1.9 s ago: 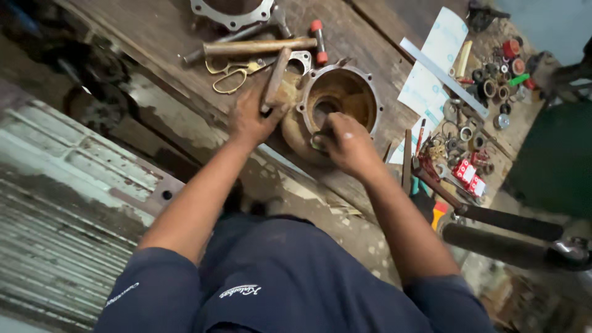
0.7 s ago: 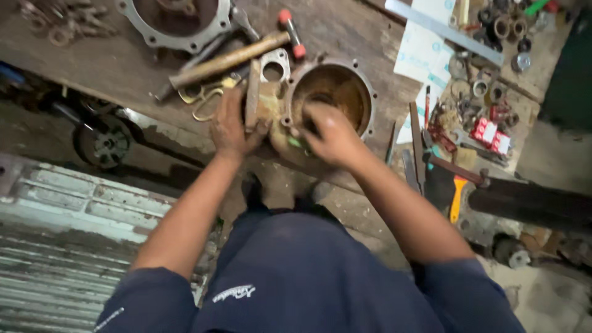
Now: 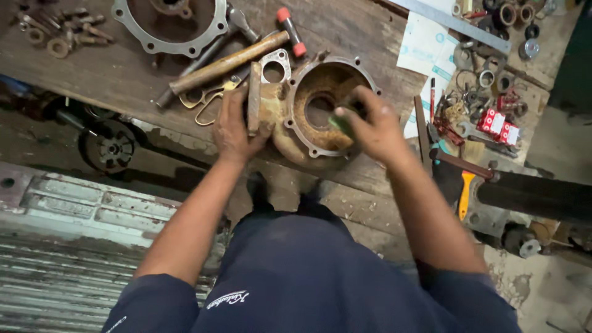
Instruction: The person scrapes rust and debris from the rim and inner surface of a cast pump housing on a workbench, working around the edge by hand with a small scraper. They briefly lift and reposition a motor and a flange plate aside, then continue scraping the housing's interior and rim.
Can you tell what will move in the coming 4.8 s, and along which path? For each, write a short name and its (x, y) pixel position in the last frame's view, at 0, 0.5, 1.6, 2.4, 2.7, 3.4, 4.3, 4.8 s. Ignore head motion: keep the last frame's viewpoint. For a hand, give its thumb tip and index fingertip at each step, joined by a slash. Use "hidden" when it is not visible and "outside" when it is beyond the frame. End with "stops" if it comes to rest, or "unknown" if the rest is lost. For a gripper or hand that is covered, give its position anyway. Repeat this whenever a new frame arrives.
green sandpaper piece: (339, 123) (308, 149) (293, 141) (296, 143) (302, 152) (304, 153) (306, 151) (313, 156)
right hand: (329, 117)/(339, 105) (310, 145)/(318, 126) (299, 140)/(310, 129) (302, 141)/(311, 127) (304, 142)/(311, 124) (299, 140)/(308, 124) (302, 144)/(312, 132) (307, 139)/(315, 129)

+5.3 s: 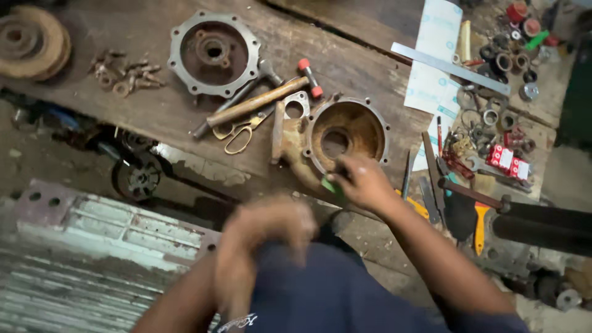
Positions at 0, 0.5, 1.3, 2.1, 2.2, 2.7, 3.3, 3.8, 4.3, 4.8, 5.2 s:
green sandpaper piece: (330, 186) (318, 169) (327, 180) (331, 187) (317, 173) (353, 178) (345, 209) (348, 223) (346, 208) (350, 164) hidden
left hand: (260, 259)/(299, 232) (362, 328)/outside (286, 147)/(270, 106) (286, 153)/(269, 107) (283, 150)/(268, 106) (289, 140)/(269, 103) (331, 203)/(329, 203) (330, 211)/(330, 206) (330, 203)/(330, 198) (282, 127)/(276, 121) (298, 80)/(292, 70)
right hand: (325, 170)/(334, 160) (320, 167)/(330, 158) (318, 167)/(324, 153) (323, 171)/(324, 157) (323, 169)/(326, 157) (352, 169)/(355, 154) (353, 205)/(355, 195) (351, 235)/(354, 216) (351, 222)/(352, 209) (347, 161)/(342, 155) (332, 156)/(321, 144)

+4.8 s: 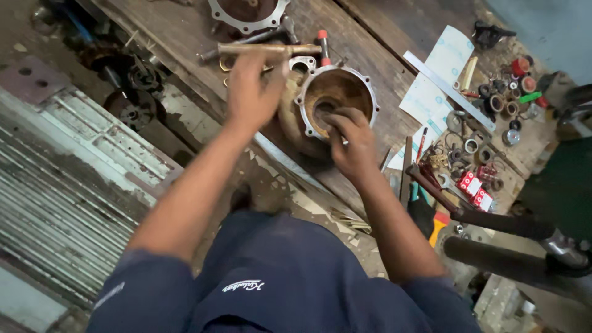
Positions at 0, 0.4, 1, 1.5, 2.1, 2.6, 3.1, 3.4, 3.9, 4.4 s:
rusty cast pump housing: (328, 105) (339, 118) (342, 123) (342, 123) (342, 123) (342, 122) (343, 123) (344, 123) (345, 124) (348, 124)
left hand: (285, 71)/(282, 64) (314, 50)/(312, 39) (317, 57)/(314, 53) (317, 60)/(314, 52) (318, 62)/(315, 56) (319, 63)/(316, 57) (321, 63)/(317, 56) (320, 64)/(314, 58) (321, 60)/(315, 58) (325, 64)/(316, 58)
right hand: (332, 130)/(330, 120) (321, 126)/(315, 110) (309, 124)/(311, 108) (311, 125)/(313, 107) (310, 125)/(312, 108) (316, 125)/(315, 106) (305, 121)/(308, 103) (300, 128)/(302, 112) (302, 129)/(304, 115) (312, 121)/(312, 107)

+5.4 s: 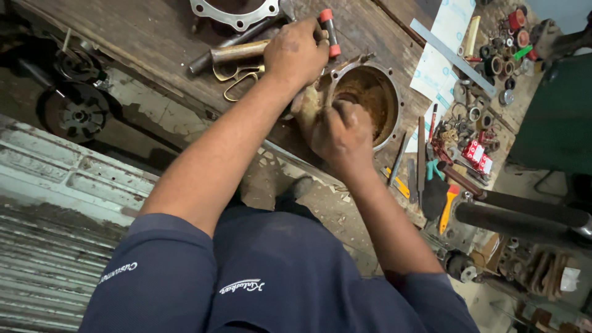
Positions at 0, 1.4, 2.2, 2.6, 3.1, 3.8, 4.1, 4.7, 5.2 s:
rusty cast pump housing: (353, 107) (352, 107) (352, 108) (354, 111) (353, 107) (341, 102) (335, 103) (339, 107) (344, 110)
green sandpaper piece: hidden hidden hidden hidden hidden (371, 126) (331, 126) (311, 120) (318, 135)
left hand: (326, 41)/(317, 36) (326, 42)/(316, 37) (329, 44)/(318, 38) (328, 43)/(316, 35) (332, 37)/(318, 31) (310, 36)/(307, 43) (302, 52)/(279, 33) (295, 69)/(289, 52) (300, 73)/(291, 55)
right hand: (319, 120)/(326, 109) (340, 110)/(333, 92) (334, 112)/(332, 93) (338, 112)/(336, 94) (337, 100)/(334, 87) (368, 120)/(367, 114) (325, 126)/(328, 118) (312, 114)/(321, 105) (318, 119)/(326, 108)

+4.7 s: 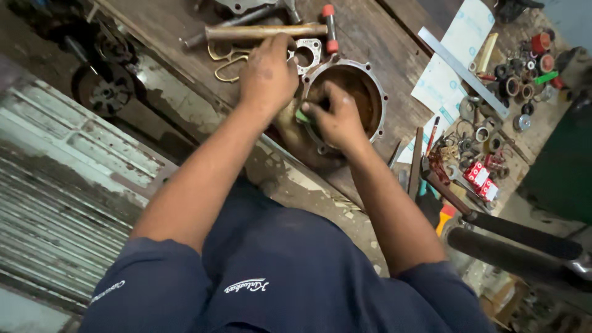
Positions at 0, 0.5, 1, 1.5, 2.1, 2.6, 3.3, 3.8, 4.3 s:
rusty cast pump housing: (333, 105) (335, 107) (332, 110) (316, 105) (310, 103) (322, 106) (328, 110) (335, 112) (336, 110)
green sandpaper piece: (303, 115) (305, 127) (382, 148) (379, 183) stops
small flat steel scraper blade: (404, 193) (404, 193) (404, 193) (404, 193) (397, 188) (393, 184) (366, 177) (330, 87) (332, 79)
left hand: (293, 61)/(288, 44) (296, 65)/(288, 46) (285, 58)/(288, 40) (279, 61)/(274, 52) (269, 58)/(267, 47) (285, 55)/(278, 48) (287, 59)/(285, 49) (294, 66)/(302, 53) (305, 59)/(315, 46)
right hand: (305, 108)/(315, 101) (307, 113)/(317, 103) (392, 143)/(403, 134) (395, 203)/(402, 199) (387, 198)/(400, 175) (384, 186)/(398, 175) (352, 169)/(355, 161) (326, 90)/(336, 88) (334, 85)/(343, 85)

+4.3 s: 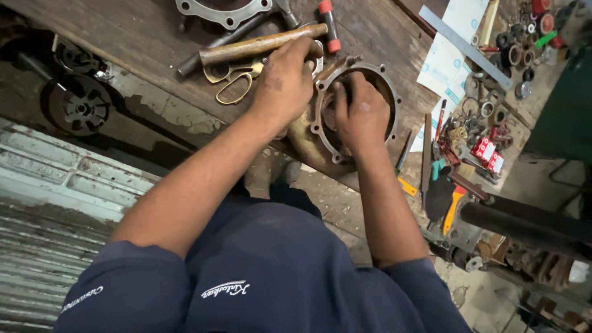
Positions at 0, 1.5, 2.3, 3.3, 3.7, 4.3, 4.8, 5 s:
small flat steel scraper blade: (340, 85) (333, 96) (329, 99) (330, 89) (330, 87) (329, 107) (329, 94) (328, 88)
right hand: (339, 85)/(348, 83) (330, 92)/(339, 90) (325, 101)/(333, 98) (327, 94)/(333, 89) (328, 95)/(334, 87) (327, 103)/(333, 98) (325, 101)/(330, 93) (325, 101)/(330, 95)

